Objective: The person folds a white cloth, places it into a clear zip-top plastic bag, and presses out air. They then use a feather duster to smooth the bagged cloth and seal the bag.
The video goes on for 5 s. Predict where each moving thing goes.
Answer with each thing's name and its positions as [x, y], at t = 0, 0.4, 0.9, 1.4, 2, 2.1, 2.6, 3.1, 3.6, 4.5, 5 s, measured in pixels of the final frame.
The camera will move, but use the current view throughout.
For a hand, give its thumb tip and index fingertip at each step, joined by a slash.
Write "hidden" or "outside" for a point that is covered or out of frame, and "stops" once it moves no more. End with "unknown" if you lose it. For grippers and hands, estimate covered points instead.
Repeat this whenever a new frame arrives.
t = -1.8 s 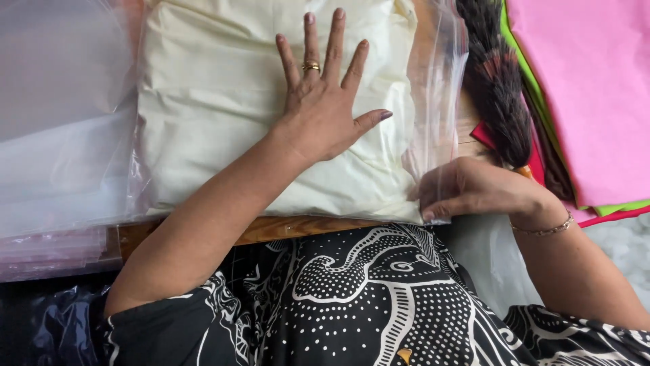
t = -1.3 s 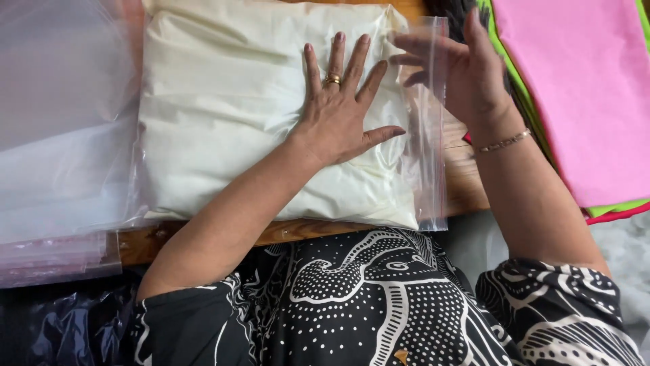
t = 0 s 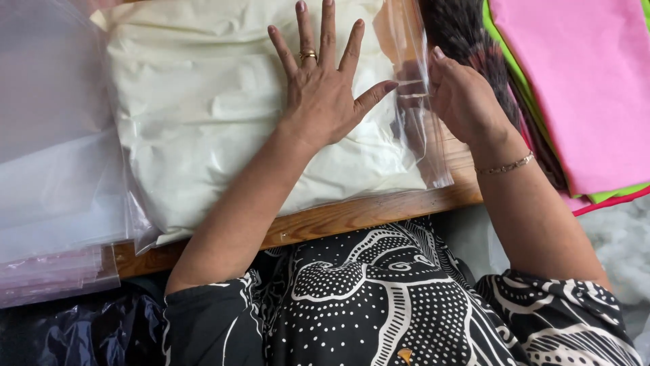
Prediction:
clear zip bag with white cloth: [269, 102] [265, 107] [264, 103] [255, 105] [261, 102] [264, 103] [271, 118] [270, 122] [266, 117] stops
left hand: [393, 84]/[362, 18] [392, 102]/[380, 42] [386, 93]/[367, 40] [387, 95]/[370, 43] [389, 100]/[369, 44] [390, 99]/[370, 43] [391, 141]/[369, 79] [399, 67]/[393, 4] [395, 78]/[387, 6] [388, 74]/[361, 8] [348, 44]/outside
right hand: [432, 52]/[402, 71] [414, 46]/[363, 67] [412, 156]/[417, 151] [413, 177]/[402, 163] [429, 158]/[428, 160] [431, 163]/[431, 170] [438, 201]/[433, 188] [435, 16]/[399, 36] outside [385, 58]/[405, 9] [356, 151]/[373, 74]

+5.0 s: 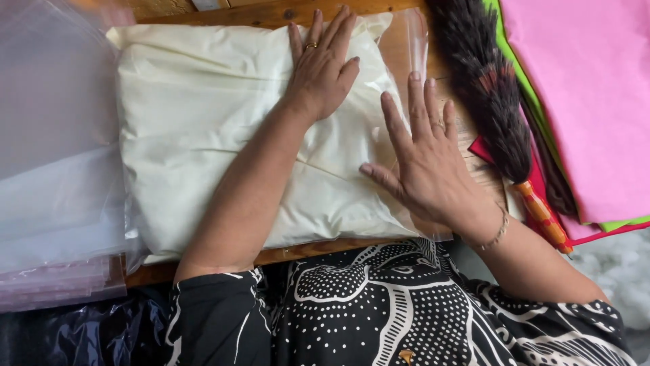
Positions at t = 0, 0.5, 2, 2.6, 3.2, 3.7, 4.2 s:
clear zip bag with white cloth: [269, 134] [287, 122] [289, 121] [297, 117] [296, 126] stops
left hand: [355, 59]/[354, 13] [330, 48]/[313, 20] [330, 141]/[264, 79] [288, 81]/[227, 34] [298, 79]/[254, 39] [260, 121]/[220, 87] [278, 130]/[225, 95]
right hand: [359, 174]/[378, 97] [377, 189]/[360, 135] [360, 128]/[380, 69] [339, 98]/[348, 39] [325, 137]/[327, 84] [359, 103]/[391, 32] [344, 103]/[373, 50]

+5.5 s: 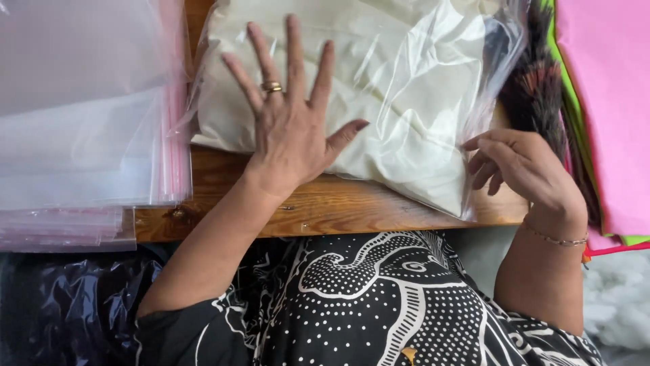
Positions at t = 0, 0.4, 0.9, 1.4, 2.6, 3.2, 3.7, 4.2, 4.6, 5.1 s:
clear zip bag with white cloth: [355, 86] [352, 87] [351, 84] [348, 81] [341, 98] [337, 91] [331, 92] [332, 93] [328, 93] [326, 89]
left hand: [370, 127]/[335, 43] [417, 142]/[414, 61] [427, 133]/[412, 55] [462, 149]/[444, 60] [450, 35]/outside [442, 71]/outside [435, 71]/[417, 1] [433, 66]/outside [431, 65]/outside [438, 65]/outside
right hand: [488, 141]/[470, 151] [472, 140]/[460, 127] [455, 159]/[459, 133] [423, 164]/[406, 144] [525, 59]/[464, 97] [474, 93]/[464, 99] [449, 181]/[474, 179] [482, 140]/[447, 139] [446, 161]/[475, 172] [472, 108]/[458, 134]

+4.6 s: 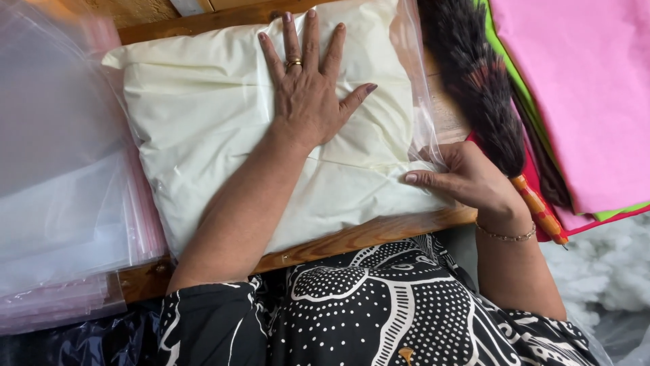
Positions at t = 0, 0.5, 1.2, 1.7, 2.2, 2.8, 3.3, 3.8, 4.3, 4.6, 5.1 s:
clear zip bag with white cloth: [279, 130] [276, 127] [282, 129] [275, 132] [274, 135] [275, 131] [271, 133] [265, 132] [273, 130] [270, 131] [278, 132]
left hand: [373, 85]/[340, 22] [377, 87]/[344, 19] [383, 91]/[355, 19] [387, 103]/[372, 32] [388, 103]/[370, 30] [383, 99]/[360, 36] [383, 100]/[360, 36] [386, 94]/[363, 24] [395, 117]/[373, 45] [394, 115]/[380, 39] [393, 122]/[378, 46]
right hand: [404, 175]/[433, 181] [418, 122]/[411, 147] [420, 78]/[410, 88] [400, 43]/[354, 79] outside [425, 175]/[425, 173] [424, 176]/[418, 172] [385, 194]/[382, 163] [440, 103]/[410, 88] [407, 93]/[361, 90] outside

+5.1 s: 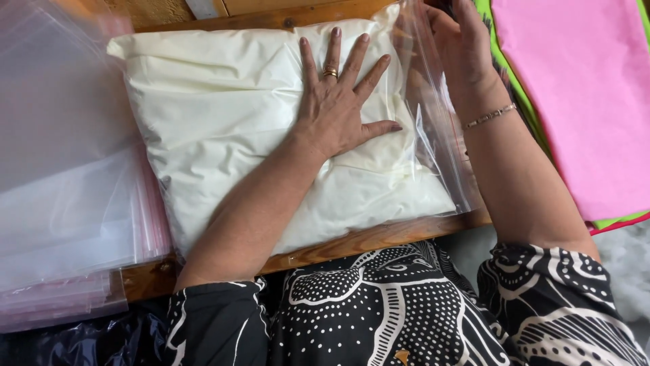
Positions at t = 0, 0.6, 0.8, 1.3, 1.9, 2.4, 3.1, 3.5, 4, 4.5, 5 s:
clear zip bag with white cloth: [289, 134] [280, 133] [280, 136] [269, 134] [280, 133] [226, 134] [188, 141] [180, 135] [185, 129] [185, 133] [194, 132]
left hand: [402, 127]/[388, 54] [397, 120]/[378, 54] [396, 120]/[378, 52] [396, 121]/[380, 48] [326, 108]/[295, 13] [245, 75]/[265, 57] [340, 99]/[318, 49] [342, 122]/[322, 69] [327, 108]/[314, 64] [305, 112]/[276, 64] [325, 119]/[304, 84]
right hand: outside/[412, 8] [421, 153]/[413, 132] [442, 180]/[444, 174] [399, 206]/[395, 185] [423, 177]/[422, 158] [381, 196]/[372, 164] [348, 181]/[340, 184] [358, 166]/[357, 159] [344, 137]/[350, 142] [300, 88]/[286, 54] [326, 80]/[345, 39]

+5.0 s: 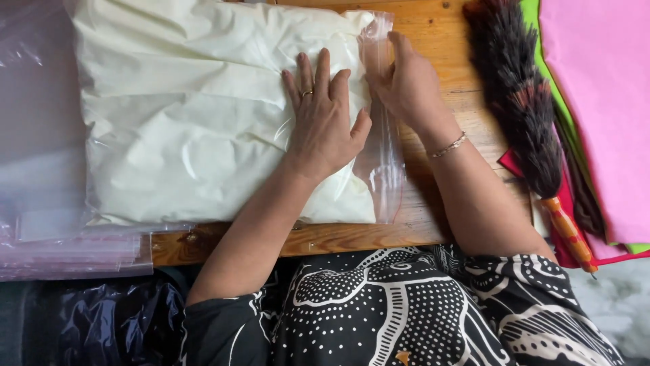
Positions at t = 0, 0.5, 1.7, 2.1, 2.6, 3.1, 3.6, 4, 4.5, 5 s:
clear zip bag with white cloth: [236, 112] [256, 116] [278, 120] [319, 119] [327, 113] [345, 120] [350, 125] [351, 118] stops
feather duster with orange handle: [528, 112] [528, 112] [537, 97] [364, 147] [377, 124] [355, 138] [334, 126] [424, 76] [508, 109] [470, 115]
left hand: [362, 112]/[346, 76] [387, 126]/[360, 72] [395, 151]/[363, 99] [395, 171]/[405, 129] [363, 133]/[334, 106] [366, 179]/[341, 156] [347, 164]/[342, 134] [355, 153]/[324, 111] [343, 136]/[321, 92] [335, 121]/[302, 67]
right hand: [366, 76]/[389, 39] [417, 46]/[420, 57] [534, 115]/[542, 94] [393, 147]/[365, 129] [414, 120]/[398, 105] [396, 127]/[379, 119] [370, 127]/[352, 116] [444, 83]/[438, 79] [522, 122]/[522, 98] [475, 139]/[483, 106]

